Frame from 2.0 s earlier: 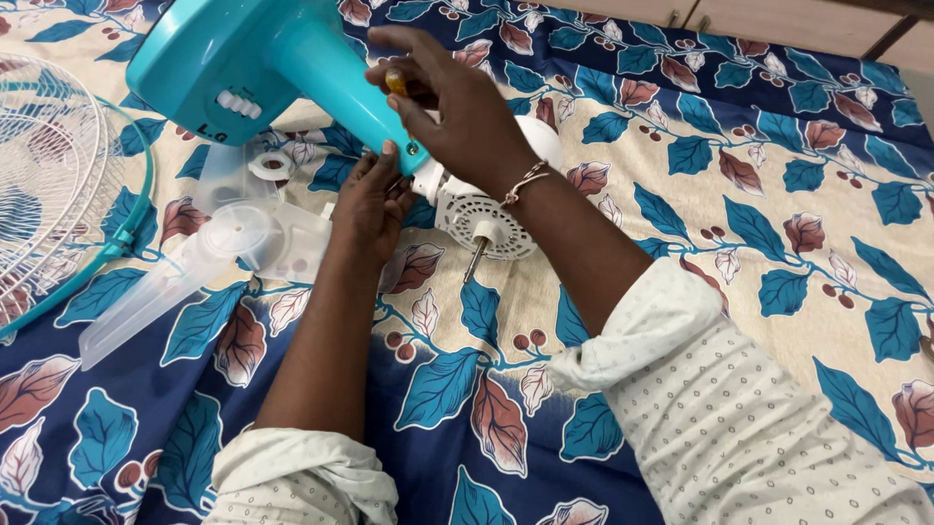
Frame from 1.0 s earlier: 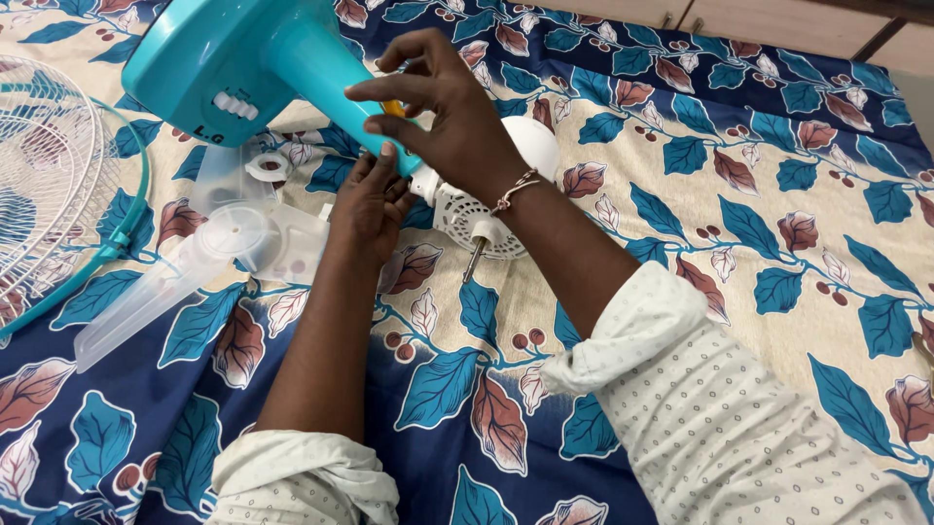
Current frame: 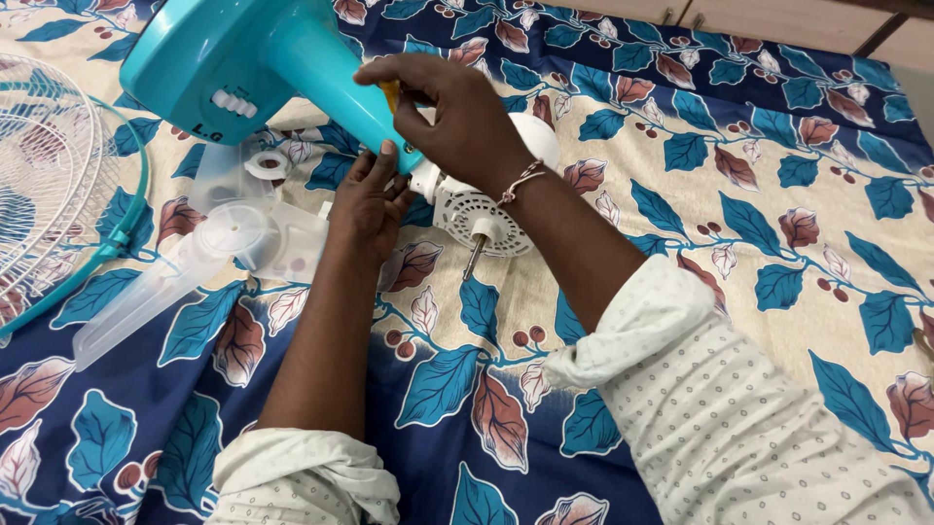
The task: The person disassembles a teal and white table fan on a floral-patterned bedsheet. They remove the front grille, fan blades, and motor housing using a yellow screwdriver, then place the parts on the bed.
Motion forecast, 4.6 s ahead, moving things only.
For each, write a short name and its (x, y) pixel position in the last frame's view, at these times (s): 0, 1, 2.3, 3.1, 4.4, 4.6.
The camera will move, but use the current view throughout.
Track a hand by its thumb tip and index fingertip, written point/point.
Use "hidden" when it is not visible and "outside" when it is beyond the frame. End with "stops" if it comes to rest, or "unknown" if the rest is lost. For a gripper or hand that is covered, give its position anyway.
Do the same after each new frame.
yellow screwdriver: (391, 96) (398, 101) hidden (410, 86) (380, 106) (375, 91)
left hand: (387, 145)/(394, 141) (386, 148)/(393, 144) (357, 156)/(396, 146) (347, 143)/(401, 149) stops
right hand: (391, 106)/(360, 66) (383, 106)/(361, 69) (402, 171)/(408, 149) (394, 81)/(394, 44) (372, 119)/(348, 75) (374, 108)/(360, 49)

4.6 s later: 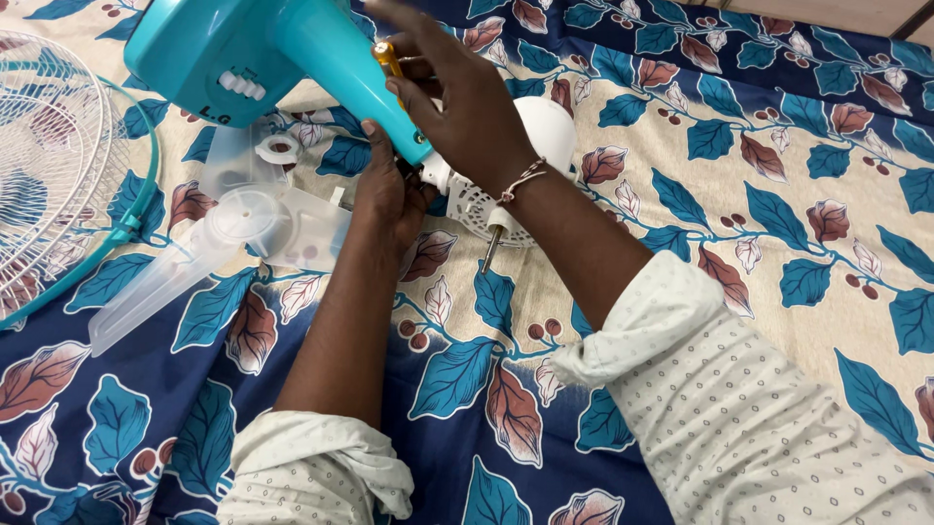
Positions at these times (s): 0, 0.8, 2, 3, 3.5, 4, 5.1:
teal fan base with neck: (269, 44) (270, 46) (264, 46) (269, 47) (262, 46) (259, 36) (294, 28)
left hand: (362, 125)/(416, 135) (361, 128)/(413, 132) (417, 159)/(425, 143) (357, 116)/(437, 144) (350, 112)/(440, 130) (384, 100)/(422, 133) (377, 95)/(396, 125)
right hand: (390, 88)/(377, 24) (395, 93)/(381, 31) (376, 102)/(362, 73) (426, 127)/(427, 115) (422, 151)/(427, 133) (456, 99)/(457, 105) (485, 115)/(486, 123)

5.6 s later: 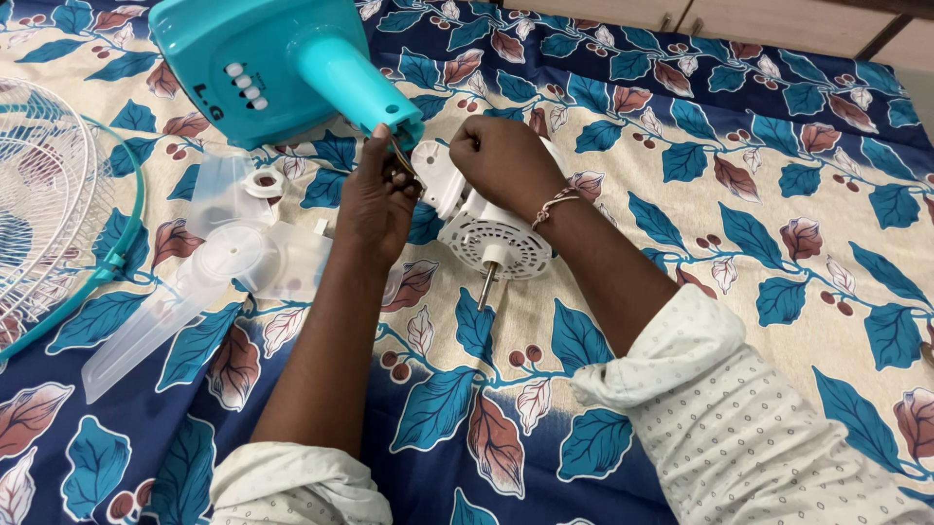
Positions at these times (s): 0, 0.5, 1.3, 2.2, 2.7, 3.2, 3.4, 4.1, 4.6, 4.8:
teal fan base with neck: (289, 61) (245, 70) (307, 62) (305, 87) stops
yellow screwdriver: hidden hidden hidden (400, 161) (355, 235) (373, 251) (372, 252) (435, 221) (340, 248) (379, 233)
metal pivot bolt: hidden hidden hidden (319, 218) (303, 291) (292, 319) stops
left hand: (376, 132)/(391, 155) (380, 150)/(380, 158) (394, 137)/(397, 158) (316, 199)/(341, 202) (308, 297)/(307, 300) (263, 324)/(258, 298) (257, 314)/(249, 297) (423, 265)/(428, 247) (341, 277)/(350, 279) (374, 268)/(387, 271)
right hand: (460, 147)/(462, 154) (458, 144)/(461, 152) (449, 143)/(452, 149) (372, 184)/(375, 176) (333, 255)/(341, 242) (351, 276)/(365, 263) (352, 275)/(367, 264) (430, 224)/(430, 184) (486, 201)/(485, 184) (530, 223)/(527, 195)

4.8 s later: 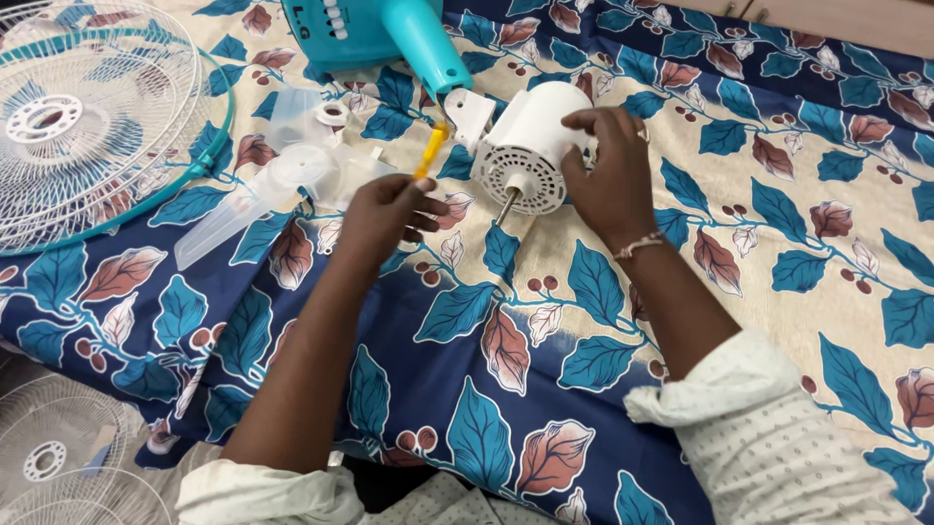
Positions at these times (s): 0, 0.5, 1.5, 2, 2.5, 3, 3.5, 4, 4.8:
teal fan base with neck: (382, 23) (382, 23) (378, 6) (376, 8) outside (373, 13) (434, 60) (452, 91) (482, 164)
white fan motor housing: (534, 146) (540, 144) (533, 134) (520, 111) (583, 85) (588, 44) (577, 57) (577, 59) (590, 110)
yellow screwdriver: (430, 153) (549, 144) (611, 113) (605, 85) (653, 116) (671, 55) (664, 66) (644, 104) (567, 202)
left hand: (423, 183)/(433, 191) (481, 167)/(480, 167) (311, 26)/outside (322, 12)/outside outside (366, 50)/(313, 35) (452, 119)/(411, 97) (485, 146)/(445, 120) (539, 241)/(502, 211)
right hand: (567, 150)/(567, 123) (559, 115)/(541, 133) (550, 203)/(593, 98) (544, 154)/(579, 102) (637, 99)/(643, 103) (652, 43)/(665, 47) (644, 72)/(656, 57) (606, 112)/(620, 96) (541, 223)/(549, 190)

